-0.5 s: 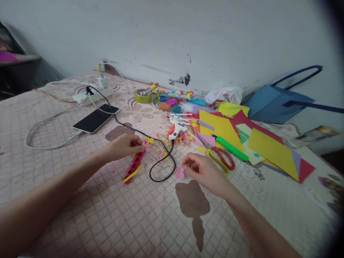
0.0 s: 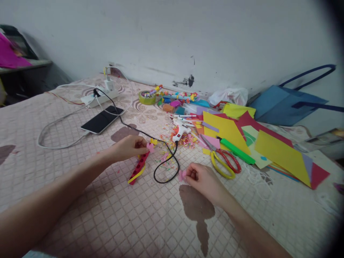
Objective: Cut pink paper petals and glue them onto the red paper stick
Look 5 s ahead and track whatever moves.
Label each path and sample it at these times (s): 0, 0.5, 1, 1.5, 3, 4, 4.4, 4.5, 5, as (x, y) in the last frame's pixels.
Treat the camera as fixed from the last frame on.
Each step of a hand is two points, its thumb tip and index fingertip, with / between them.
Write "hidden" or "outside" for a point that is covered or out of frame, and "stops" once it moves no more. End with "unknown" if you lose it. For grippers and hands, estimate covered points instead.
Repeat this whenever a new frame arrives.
red paper stick with dark dots and decorations: (140, 166) (141, 166) (141, 167) (147, 166) (148, 170) (140, 166) stops
pink paper petal cutout: (183, 174) (180, 168) (164, 167) (157, 161) (150, 164) (153, 161) (153, 163) stops
left hand: (150, 151)/(146, 152) (149, 148)/(144, 150) (149, 150)/(145, 150) (149, 151)/(145, 149) (147, 151)/(145, 149) (146, 139)/(138, 147) stops
right hand: (185, 176)/(188, 179) (183, 169)/(185, 171) (166, 168)/(169, 169) (159, 161)/(162, 162) (151, 163)/(155, 164) (156, 158)/(158, 161) (151, 146)/(148, 143) (150, 146)/(148, 144) (150, 147)/(150, 147)

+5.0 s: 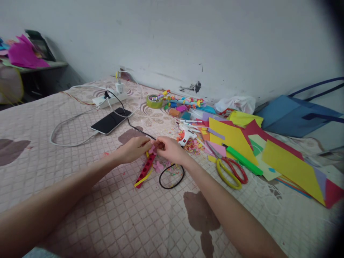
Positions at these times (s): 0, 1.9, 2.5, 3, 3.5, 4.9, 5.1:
pink paper petal cutout: (159, 167) (159, 167) (159, 167) (159, 167) (160, 161) (156, 152) (156, 154)
white hot glue gun: (188, 135) (196, 133) (210, 134) (208, 149) (208, 149) (199, 166) (200, 166)
left hand: (154, 142)/(147, 151) (143, 126)/(137, 133) (151, 132)/(150, 133) (159, 162)/(160, 166) (160, 160)/(160, 164) (150, 152)/(158, 153) (151, 152)/(156, 153)
right hand: (157, 150)/(156, 151) (199, 130)/(197, 136) (203, 136)/(204, 141) (200, 157)/(201, 167) (200, 158)/(199, 164) (191, 177)/(186, 171) (191, 177)/(186, 172)

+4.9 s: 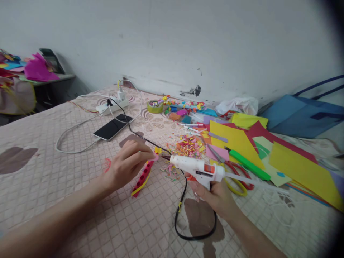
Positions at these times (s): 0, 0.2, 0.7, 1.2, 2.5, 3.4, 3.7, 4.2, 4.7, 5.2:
pink paper petal cutout: (155, 157) (155, 159) (157, 157) (154, 159) (155, 158) (150, 152) (144, 148) (153, 153) (157, 155) (160, 152)
white hot glue gun: (199, 171) (199, 171) (199, 170) (197, 170) (195, 170) (195, 136) (185, 128) (189, 136) stops
left hand: (148, 157)/(155, 158) (149, 158)/(154, 158) (148, 157)/(156, 155) (149, 162)/(155, 162) (150, 162)/(154, 162) (145, 148)/(143, 139) (141, 146)/(142, 139) (150, 155)/(153, 149) (153, 152)/(156, 146) (151, 148)/(152, 146)
right hand: (191, 183)/(186, 176) (191, 182)/(186, 177) (190, 183)/(185, 180) (190, 182)/(188, 184) (188, 180)/(189, 186) (187, 142)/(189, 148) (180, 133)/(183, 136) (187, 136)/(189, 140) (159, 159)/(162, 157) (162, 154)/(165, 153)

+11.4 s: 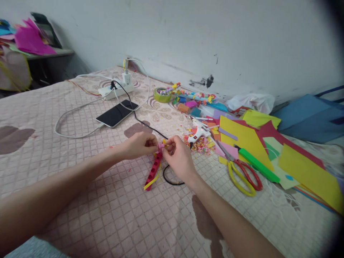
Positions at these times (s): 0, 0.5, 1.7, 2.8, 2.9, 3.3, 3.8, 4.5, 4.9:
left hand: (158, 149)/(155, 150) (156, 149)/(155, 151) (160, 148)/(155, 151) (156, 148)/(156, 151) (156, 149)/(156, 151) (157, 149)/(155, 151) (158, 145)/(157, 145) (159, 142)/(155, 146) (158, 141)/(153, 145)
right hand: (165, 149)/(166, 147) (160, 151)/(165, 150) (163, 149)/(163, 153) (169, 145)/(170, 151) (168, 146)/(169, 151) (166, 150)/(165, 153) (168, 147)/(168, 151) (191, 132)/(191, 141) (195, 131)/(199, 144)

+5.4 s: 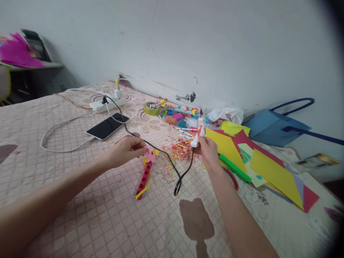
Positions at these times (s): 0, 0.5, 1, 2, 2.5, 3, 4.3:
white hot glue gun: (199, 130) (206, 136) (194, 161) (189, 164) (189, 163) (182, 131) (187, 139)
left hand: (148, 151)/(143, 155) (150, 151)/(147, 155) (151, 154)/(150, 155) (151, 155)/(152, 157) (152, 154)/(151, 156) (153, 152)/(149, 154) (149, 161)/(147, 163)
right hand: (198, 136)/(196, 141) (202, 146)/(200, 147) (189, 173)/(186, 179) (184, 177)/(188, 192) (185, 174)/(190, 189) (179, 137)/(179, 139) (159, 162)/(158, 164)

